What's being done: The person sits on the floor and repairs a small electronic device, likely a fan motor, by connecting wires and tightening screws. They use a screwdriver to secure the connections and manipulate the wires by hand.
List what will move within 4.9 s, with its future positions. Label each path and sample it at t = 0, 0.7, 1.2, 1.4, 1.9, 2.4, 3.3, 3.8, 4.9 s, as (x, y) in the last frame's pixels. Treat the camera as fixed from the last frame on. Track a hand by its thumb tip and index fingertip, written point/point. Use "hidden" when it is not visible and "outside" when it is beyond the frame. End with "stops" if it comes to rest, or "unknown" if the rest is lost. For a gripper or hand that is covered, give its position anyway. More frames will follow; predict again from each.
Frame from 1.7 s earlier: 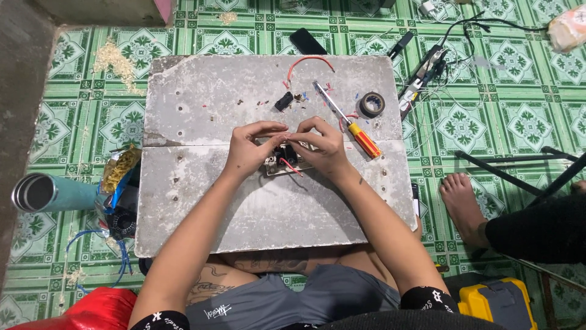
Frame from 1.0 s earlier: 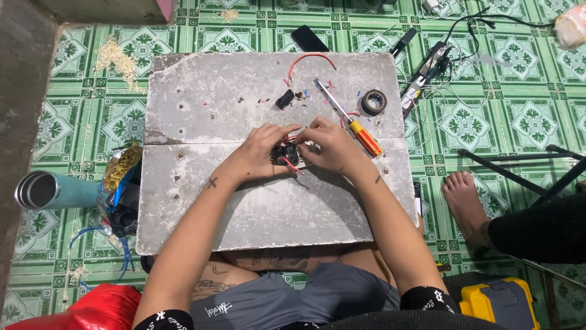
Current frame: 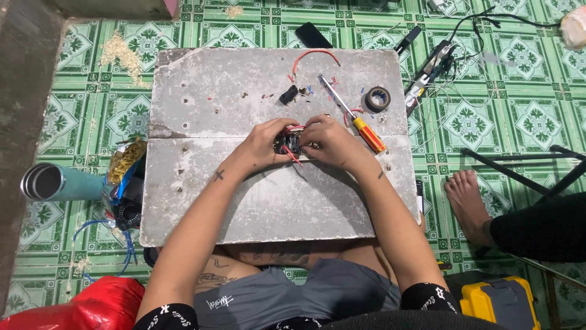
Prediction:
red and yellow handled screwdriver: (362, 126) (362, 126) (362, 126) (362, 126) (362, 126) (362, 126) (361, 126) (373, 108) (296, 123)
metal screwdriver shaft: (337, 96) (337, 96) (337, 96) (337, 96) (337, 96) (337, 96) (337, 96) (337, 82) (244, 106)
left hand: (298, 159)/(300, 124) (298, 160)/(294, 134) (296, 158)/(295, 134) (296, 159)/(295, 134) (295, 158)/(294, 134) (297, 157)/(294, 134) (298, 157)/(294, 133) (299, 158)/(296, 132) (249, 102)/(260, 102)
right hand: (304, 150)/(301, 147) (302, 154)/(302, 150) (302, 153)/(303, 150) (303, 154)/(303, 151) (303, 155)/(303, 151) (302, 154)/(303, 150) (360, 142)/(361, 117) (376, 113)/(378, 99) (301, 133)/(302, 115)

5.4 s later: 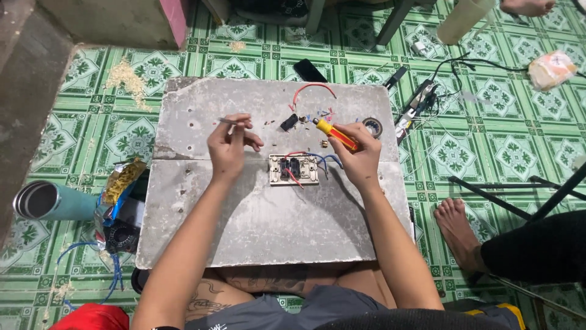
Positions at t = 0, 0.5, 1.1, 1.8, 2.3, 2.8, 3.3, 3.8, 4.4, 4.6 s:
red and yellow handled screwdriver: (330, 131) (321, 143) (315, 145) (345, 134) (345, 152) (325, 153) (322, 153) (323, 149) (321, 152) (311, 149)
metal screwdriver shaft: (234, 123) (261, 135) (266, 140) (305, 131) (321, 161) (307, 167) (305, 168) stops
left hand: (236, 120)/(246, 118) (263, 135)/(271, 127) (274, 142)/(281, 136) (288, 153)/(279, 121) (302, 192)/(304, 142) (295, 180)/(306, 149) (298, 182)/(305, 150) (296, 183)/(305, 151) stops
right hand: (329, 136)/(335, 122) (321, 152)/(327, 138) (318, 153)/(326, 139) (347, 142)/(375, 125) (343, 151)/(381, 112) (317, 154)/(341, 117) (313, 153)/(330, 122) (318, 146)/(333, 118) (318, 151)/(322, 117) (305, 153)/(299, 124)

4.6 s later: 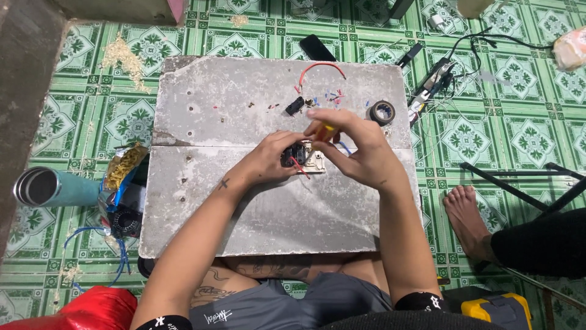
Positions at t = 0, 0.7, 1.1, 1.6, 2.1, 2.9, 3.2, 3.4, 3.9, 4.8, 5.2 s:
red and yellow handled screwdriver: (321, 138) (307, 102) (319, 111) (332, 121) (331, 127) (323, 130) (321, 134) (316, 134) hidden (377, 135) (357, 141)
metal screwdriver shaft: (309, 156) (303, 148) (304, 150) (307, 151) (306, 152) (304, 154) (304, 154) (302, 155) (339, 143) (344, 107) (333, 110)
right hand: (314, 141)/(308, 110) (307, 128)/(286, 111) (298, 136)/(283, 117) (305, 138)/(284, 114) (303, 152)/(289, 133) (299, 142)/(281, 115) (299, 146)/(276, 115) (300, 147)/(284, 119) (388, 138)/(405, 109) (377, 146)/(385, 139) (353, 144)/(355, 138)

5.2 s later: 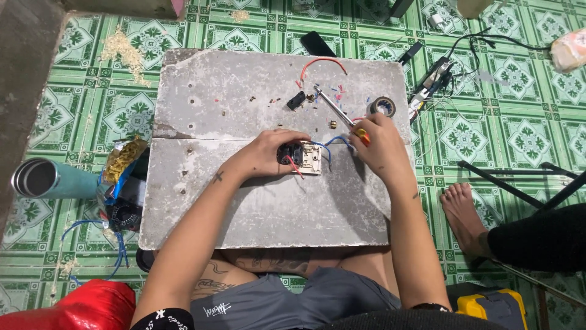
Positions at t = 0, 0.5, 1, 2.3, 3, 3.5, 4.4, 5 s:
right hand: (352, 139)/(354, 133) (315, 107)/(313, 104) (316, 124)/(309, 121) (306, 151)/(306, 148) (309, 151)/(307, 147) (309, 149)/(306, 145) (307, 152)/(305, 146) (307, 154)/(306, 148)

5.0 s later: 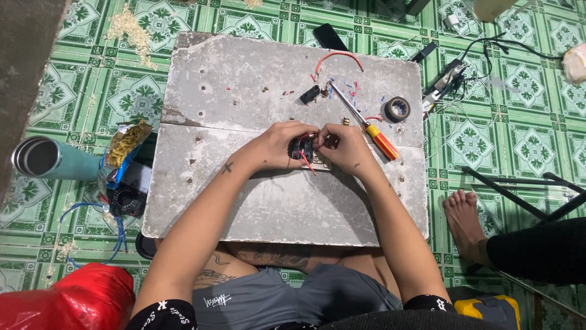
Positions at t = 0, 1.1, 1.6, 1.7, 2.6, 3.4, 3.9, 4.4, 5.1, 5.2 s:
right hand: (318, 149)/(318, 144) (321, 147)/(319, 142) (320, 147)/(318, 141) (320, 146)/(317, 141) (319, 146)/(315, 139) (341, 134)/(340, 128) (321, 145)/(320, 141) (330, 135)/(324, 132) (328, 138)/(325, 134) (326, 140)/(323, 136)

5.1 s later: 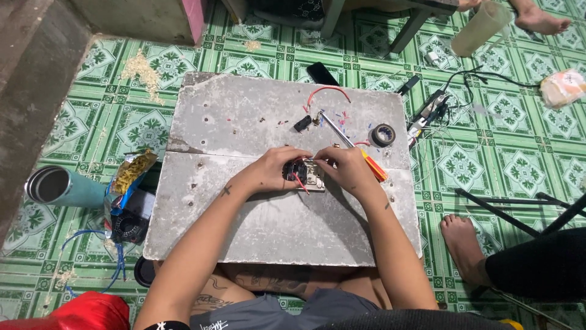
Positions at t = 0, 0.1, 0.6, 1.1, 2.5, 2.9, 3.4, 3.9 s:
red and yellow handled screwdriver: (368, 159) (368, 159) (368, 159) (368, 159) (361, 155) (370, 146) (379, 143) (386, 142)
metal screwdriver shaft: (338, 130) (338, 130) (338, 130) (338, 130) (338, 131) (343, 128) (343, 124) (355, 163)
right hand: (320, 163)/(316, 159) (318, 165)/(315, 161) (313, 170)/(307, 166) (311, 170)/(307, 166) (356, 162)/(356, 147) (364, 155)/(376, 144) (374, 150)/(385, 143) (389, 133)/(409, 110)

